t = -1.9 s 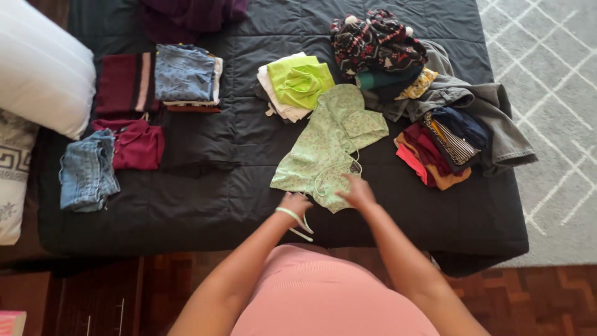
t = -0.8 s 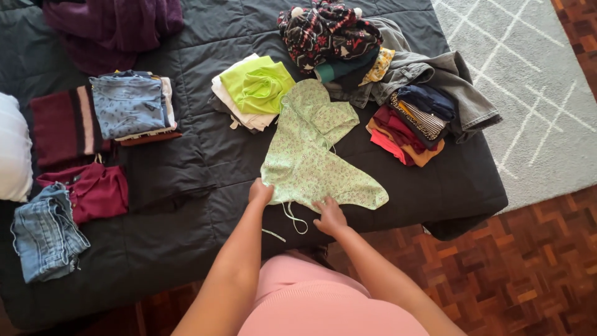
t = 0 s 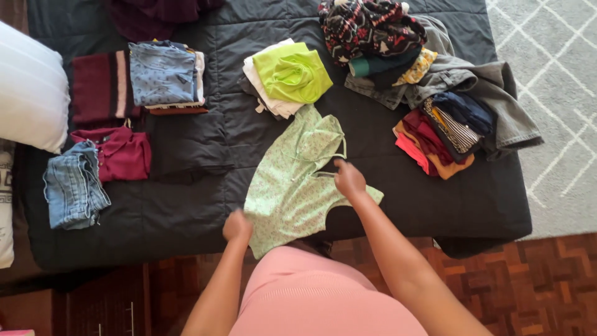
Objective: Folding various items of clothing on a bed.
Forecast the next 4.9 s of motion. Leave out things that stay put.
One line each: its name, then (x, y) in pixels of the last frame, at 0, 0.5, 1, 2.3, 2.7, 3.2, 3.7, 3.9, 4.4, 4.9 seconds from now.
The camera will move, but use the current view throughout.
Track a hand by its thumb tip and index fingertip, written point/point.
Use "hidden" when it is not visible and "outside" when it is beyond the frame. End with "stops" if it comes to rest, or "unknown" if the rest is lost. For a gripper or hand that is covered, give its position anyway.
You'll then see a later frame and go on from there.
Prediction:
pale green floral top: (297, 185) (295, 159) (311, 168) (329, 185) (328, 170) (325, 152) (316, 142) (316, 142) (316, 142) (325, 165)
folded clothes stack with lime green top: (286, 77) (286, 77) (286, 77) (286, 77) (286, 77) (286, 77) (286, 77) (304, 81) (310, 51) (293, 26)
left hand: (245, 217)/(243, 215) (271, 179)/(257, 164) (270, 189)/(249, 189) (291, 149)/(275, 151) (274, 131)/(269, 132) (259, 122)/(247, 127) (285, 128)/(281, 124) (285, 100)/(268, 100) (302, 57)/(285, 51) (295, 138)/(291, 132)
right hand: (338, 173)/(335, 163) (338, 133)/(342, 124) (354, 194)/(364, 191) (365, 145)/(373, 125) (393, 135)/(401, 126) (391, 125)/(388, 115) (330, 100)/(328, 98) (329, 96)/(321, 104) (321, 66)/(316, 61) (354, 122)/(357, 128)

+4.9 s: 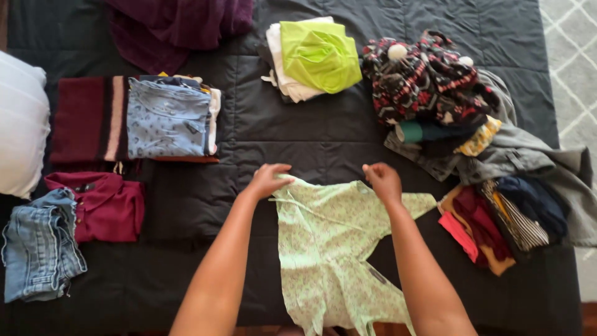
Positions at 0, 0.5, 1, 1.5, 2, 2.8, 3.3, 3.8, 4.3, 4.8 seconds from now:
pale green floral top: (328, 247) (312, 214) (310, 171) (303, 165) (307, 179) (306, 188) (303, 192) (295, 189) (292, 216) (286, 220)
left hand: (294, 180)/(289, 169) (272, 144)/(270, 144) (267, 142)/(247, 138) (286, 223)/(280, 218) (272, 237)/(260, 236) (272, 252)/(252, 252) (285, 268)/(288, 243) (279, 270)/(276, 250) (272, 299)/(268, 276) (269, 304)/(263, 281)
right hand: (363, 167)/(366, 171) (340, 142)/(338, 145) (347, 146)/(359, 149) (368, 224)/(373, 225) (411, 214)/(417, 207) (347, 261)/(341, 253) (346, 266)/(336, 257) (339, 219)/(335, 215) (359, 167)/(362, 155) (360, 161)/(361, 156)

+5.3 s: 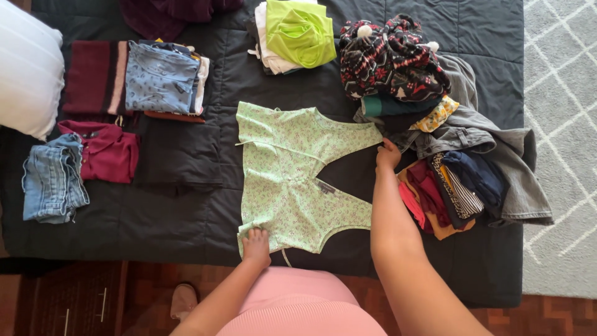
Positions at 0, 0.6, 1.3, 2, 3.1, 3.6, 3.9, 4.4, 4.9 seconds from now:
pale green floral top: (287, 177) (293, 174) (294, 165) (296, 170) (301, 161) (295, 157) (292, 158) (293, 159) (292, 164)
left hand: (264, 256)/(262, 232) (270, 160)/(242, 156) (287, 202)/(279, 181) (266, 238)/(275, 219) (283, 184)/(265, 171) (268, 164)/(261, 166) (257, 161)/(253, 164) (255, 174)/(246, 174) (252, 181)/(237, 176)
right hand: (379, 145)/(384, 135) (374, 127)/(376, 132) (353, 196)/(350, 180) (337, 229)/(321, 214) (290, 219)/(297, 219) (303, 192)/(299, 195) (303, 149)/(295, 147) (313, 174)/(321, 168) (326, 177)/(329, 166)

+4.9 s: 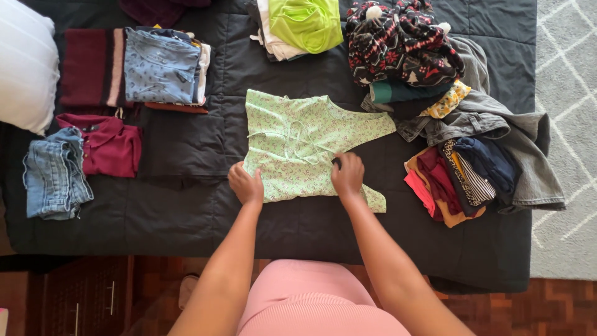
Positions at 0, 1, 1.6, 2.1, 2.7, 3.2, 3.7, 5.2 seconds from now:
pale green floral top: (300, 151) (299, 147) (303, 154) (301, 160) (301, 173) (304, 169) (304, 170) (279, 173)
left hand: (259, 170)/(243, 166) (284, 189)/(285, 174) (283, 164)/(282, 154) (262, 109)/(265, 106) (265, 182)/(270, 175) (280, 178)/(277, 161) (265, 172)/(252, 164) (306, 192)/(296, 167)
right hand: (336, 165)/(339, 153) (383, 184)/(389, 169) (359, 158)/(364, 158) (321, 110)/(316, 105) (332, 173)/(323, 167) (346, 148)/(357, 130) (347, 177)/(348, 160) (359, 150)/(360, 147)

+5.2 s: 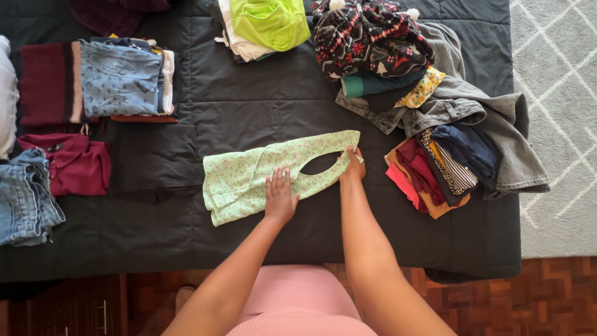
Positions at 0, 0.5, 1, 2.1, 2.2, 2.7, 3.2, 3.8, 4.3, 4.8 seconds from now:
pale green floral top: (271, 175) (262, 181) (266, 182) (261, 187) (260, 190) (267, 189) (257, 191) (259, 184) (262, 184) (270, 191)
left hand: (299, 193)/(286, 169) (247, 172)/(271, 163) (244, 170)/(248, 161) (248, 187)/(250, 179) (270, 189)/(264, 177) (288, 199)/(266, 177) (281, 191)/(275, 177) (231, 197)/(252, 183) (254, 207)/(245, 197) (261, 194)/(263, 189)
right hand: (350, 145)/(351, 141) (289, 181)/(286, 168) (252, 194)/(241, 176) (272, 187)/(274, 172) (287, 177)/(296, 161) (295, 167)/(300, 167) (270, 182)/(276, 172) (256, 205)/(248, 194) (259, 212)/(254, 199) (273, 190)/(271, 184)

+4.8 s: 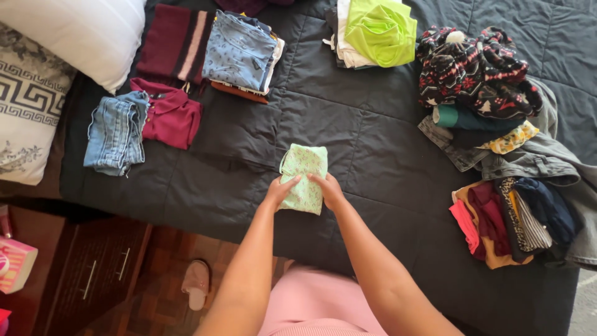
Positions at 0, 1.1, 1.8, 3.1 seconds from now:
pale green floral top: (304, 178) (268, 185) (246, 102) (252, 65)
left hand: (299, 176)/(298, 175) (258, 186)/(256, 167) (236, 98)/(239, 91) (253, 63)/(256, 49)
right hand: (310, 175)/(309, 172) (282, 160)/(276, 154) (258, 83)/(257, 77) (253, 64)/(260, 47)

